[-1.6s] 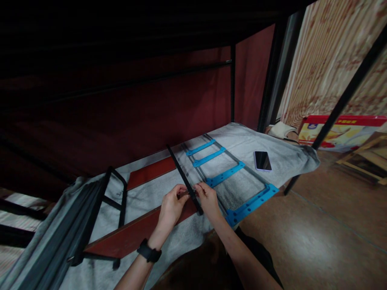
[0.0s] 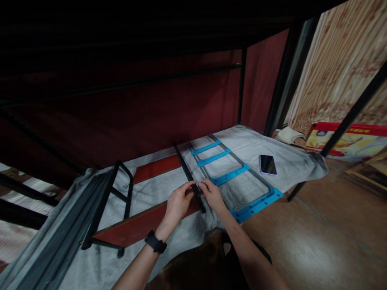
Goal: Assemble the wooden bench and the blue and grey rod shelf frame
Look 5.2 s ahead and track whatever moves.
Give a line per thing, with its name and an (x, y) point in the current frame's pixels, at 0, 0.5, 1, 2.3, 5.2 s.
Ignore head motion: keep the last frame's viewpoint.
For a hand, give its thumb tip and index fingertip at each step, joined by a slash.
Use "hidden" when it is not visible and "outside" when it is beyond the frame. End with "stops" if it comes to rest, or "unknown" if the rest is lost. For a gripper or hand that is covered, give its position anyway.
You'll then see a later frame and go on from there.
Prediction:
wooden bench with black metal frame: (149, 203) (148, 203) (149, 203) (149, 200) (139, 204)
left hand: (191, 193)/(195, 183) (191, 193)/(196, 183) (191, 193)/(196, 183) (191, 193)/(196, 183) (80, 241)/(90, 244)
right hand: (200, 185)/(201, 190) (201, 184)/(199, 189) (200, 184)/(199, 189) (199, 185)/(201, 191) (133, 225)/(131, 222)

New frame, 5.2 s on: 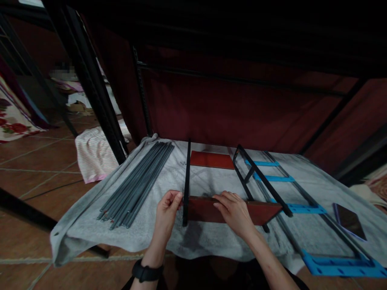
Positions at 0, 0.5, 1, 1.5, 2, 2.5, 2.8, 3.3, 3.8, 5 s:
left hand: (183, 193)/(182, 199) (184, 199)/(182, 198) (182, 197)/(178, 191) (182, 197)/(180, 194) (181, 196)/(177, 187) (183, 198)/(181, 195) stops

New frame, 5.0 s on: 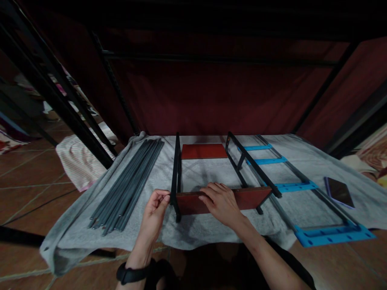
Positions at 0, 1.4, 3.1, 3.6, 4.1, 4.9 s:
wooden bench with black metal frame: (212, 178) (215, 178) (215, 178) (217, 176) (221, 175) (217, 176)
right hand: (201, 196)/(199, 194) (277, 186)/(274, 188) (272, 181)/(275, 191) (277, 180)/(276, 189) (274, 182)/(275, 190) (271, 184)/(276, 193)

